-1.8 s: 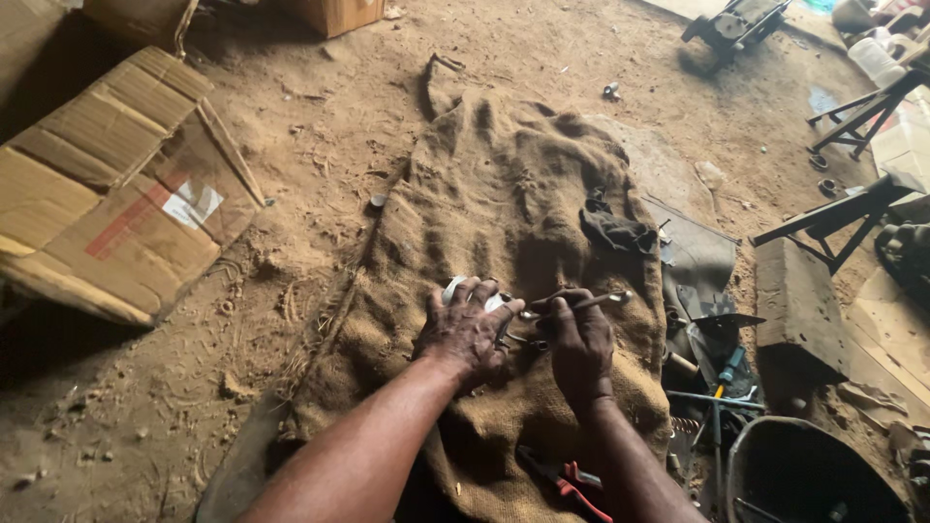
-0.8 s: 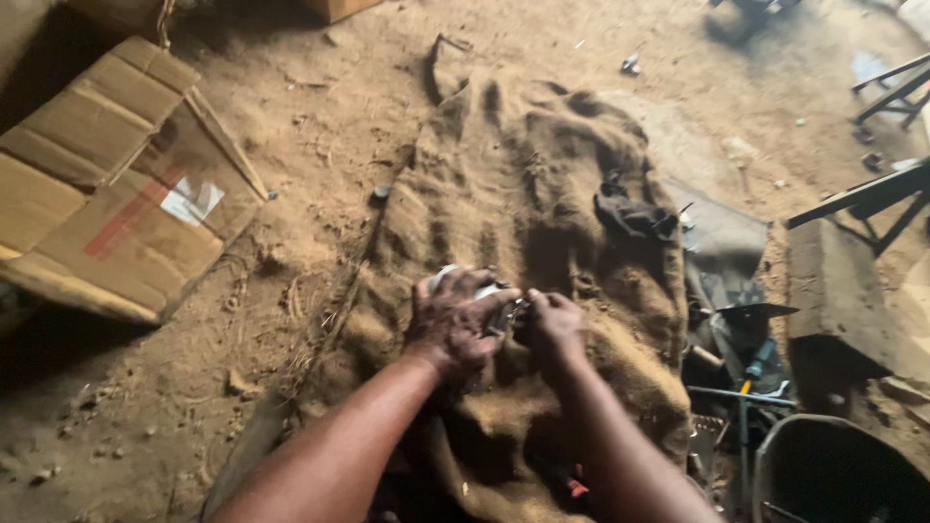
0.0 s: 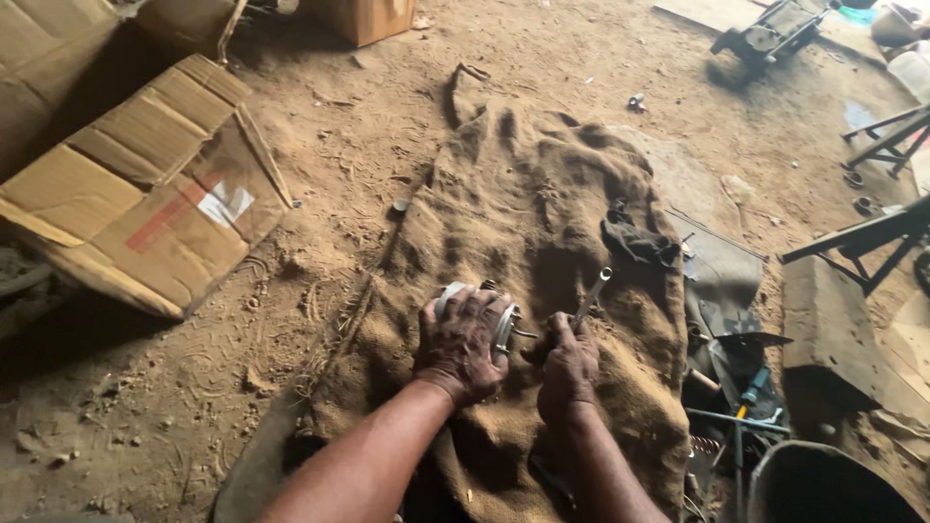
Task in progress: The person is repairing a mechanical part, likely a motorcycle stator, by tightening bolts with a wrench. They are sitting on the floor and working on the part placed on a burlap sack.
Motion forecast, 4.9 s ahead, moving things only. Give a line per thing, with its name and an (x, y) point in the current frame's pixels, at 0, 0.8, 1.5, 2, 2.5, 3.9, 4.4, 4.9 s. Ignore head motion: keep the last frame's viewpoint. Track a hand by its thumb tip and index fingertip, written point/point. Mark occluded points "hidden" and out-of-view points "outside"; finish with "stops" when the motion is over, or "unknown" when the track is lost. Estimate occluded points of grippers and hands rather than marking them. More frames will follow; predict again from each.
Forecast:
metal ring wrench: (578, 318) (552, 319) (540, 356) (532, 350) (551, 346) (548, 356) (594, 317) (573, 317)
right hand: (553, 315)/(550, 320) (534, 298)/(527, 321) (530, 332)/(517, 333) (535, 327)/(527, 329) (541, 327)/(526, 326) (541, 324)/(526, 325) (596, 302)/(582, 306) (575, 302)/(558, 309)

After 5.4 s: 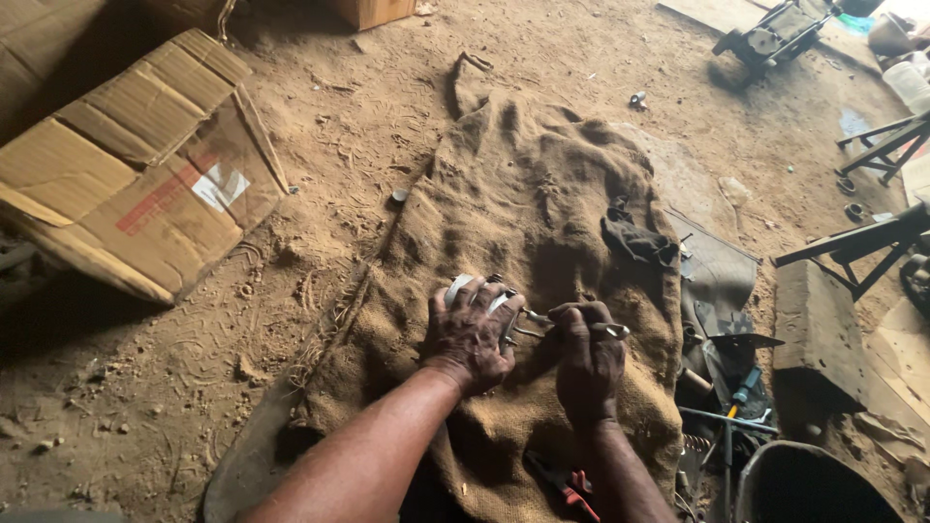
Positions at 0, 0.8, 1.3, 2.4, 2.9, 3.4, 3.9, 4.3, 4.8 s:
metal ring wrench: (575, 324) (563, 277) (557, 273) (594, 308) (534, 363) (569, 295) (562, 287) (567, 263) (559, 264)
left hand: (503, 348)/(516, 296) (502, 353)/(519, 296) (513, 349)/(523, 300) (503, 349)/(517, 298) (515, 340)/(513, 293) (511, 353)/(518, 299) (517, 357)/(514, 298) (521, 357)/(515, 297) (513, 355)/(514, 296)
right hand: (576, 311)/(558, 313) (565, 262)/(553, 268) (545, 277)/(540, 290) (567, 302)/(555, 303) (521, 334)/(520, 322) (549, 313)/(554, 286) (554, 291)/(551, 282) (557, 258)/(544, 282) (555, 254)/(556, 279)

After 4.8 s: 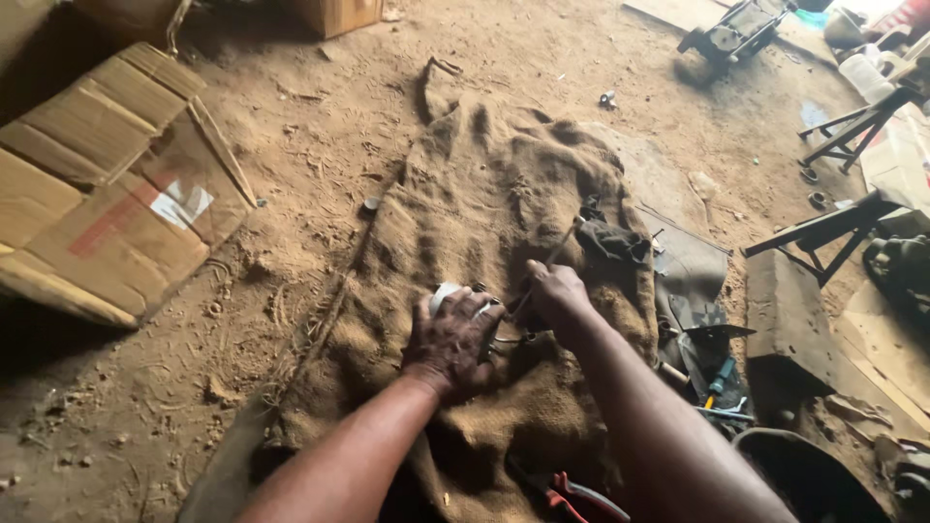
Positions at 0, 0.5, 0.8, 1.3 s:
metal ring wrench: (546, 266) (539, 367) (527, 353) (529, 380)
right hand: (542, 257)/(544, 281) (526, 363)/(519, 350) (516, 373)/(530, 324) (532, 367)/(531, 351)

